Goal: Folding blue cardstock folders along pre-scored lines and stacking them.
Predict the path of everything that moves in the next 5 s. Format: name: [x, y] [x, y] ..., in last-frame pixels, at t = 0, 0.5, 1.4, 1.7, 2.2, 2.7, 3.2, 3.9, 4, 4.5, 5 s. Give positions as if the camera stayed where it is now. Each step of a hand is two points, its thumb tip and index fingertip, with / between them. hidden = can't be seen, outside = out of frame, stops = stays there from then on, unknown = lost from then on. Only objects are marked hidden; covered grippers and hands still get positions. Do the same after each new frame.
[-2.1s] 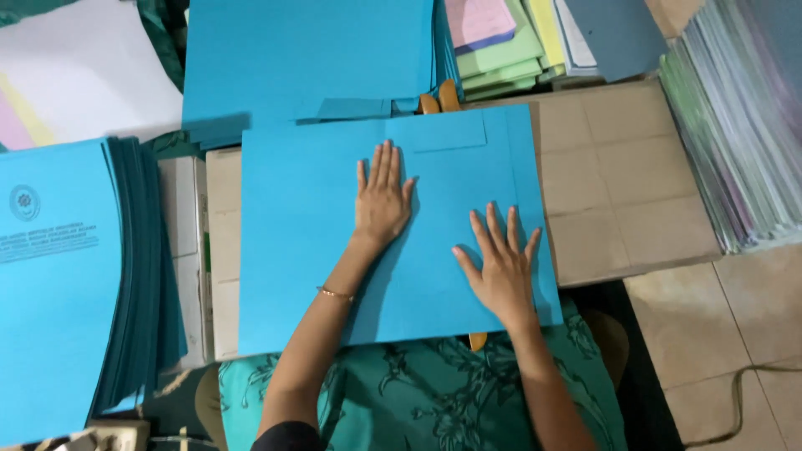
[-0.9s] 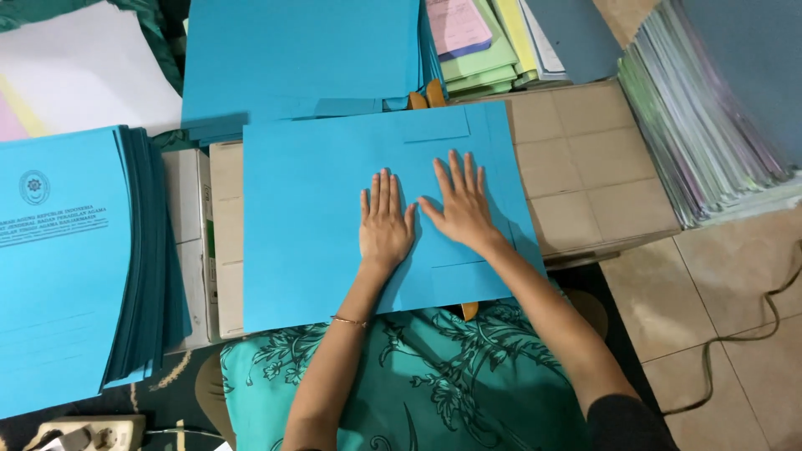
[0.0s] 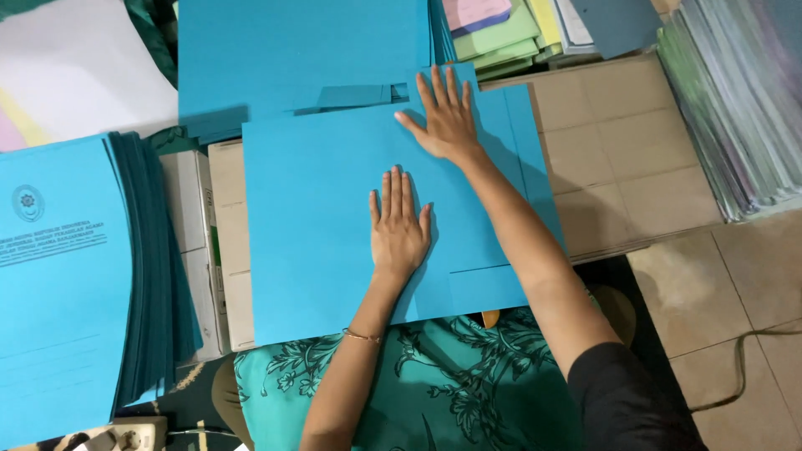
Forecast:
right hand: [400, 116]/[422, 74] [402, 84]/[430, 51] [466, 182]/[496, 151] [451, 225]/[480, 190] [481, 213]/[521, 185] [500, 169]/[535, 136] [496, 124]/[525, 93] [518, 240]/[534, 194] [519, 254]/[531, 208] [524, 260]/[527, 212] [482, 337]/[478, 257]

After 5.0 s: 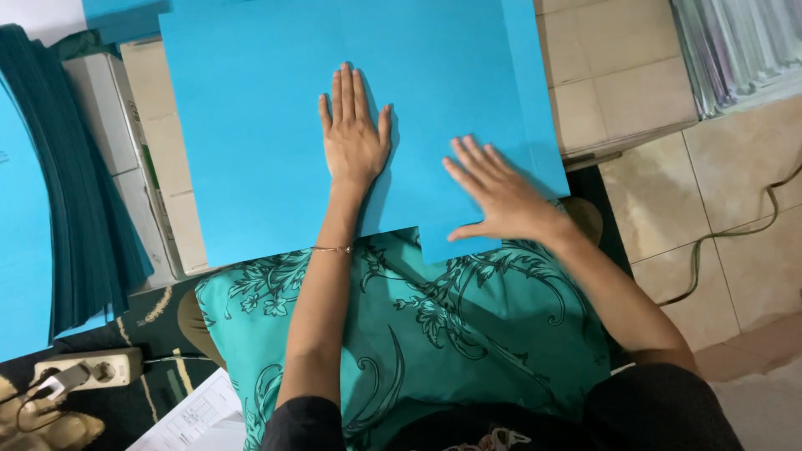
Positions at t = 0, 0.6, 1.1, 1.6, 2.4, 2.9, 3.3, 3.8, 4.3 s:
blue cardstock folder with flaps: [361, 109] [364, 115] [358, 106] [361, 99] [359, 101] [361, 96] [357, 96] [358, 91] [357, 110]
left hand: [388, 105]/[353, 71] [388, 110]/[353, 76] [387, 107]/[351, 74] [400, 139]/[366, 97] [378, 11]/outside [376, 2]/outside [375, 2]/outside [382, 34]/outside [399, 152]/[367, 113]
right hand: [450, 237]/[445, 154] [419, 195]/[432, 150] [489, 120]/[521, 85] [489, 114]/[517, 78] [467, 71]/[501, 22] outside [464, 94]/[501, 52] [439, 131]/[477, 88] [478, 125]/[522, 96]

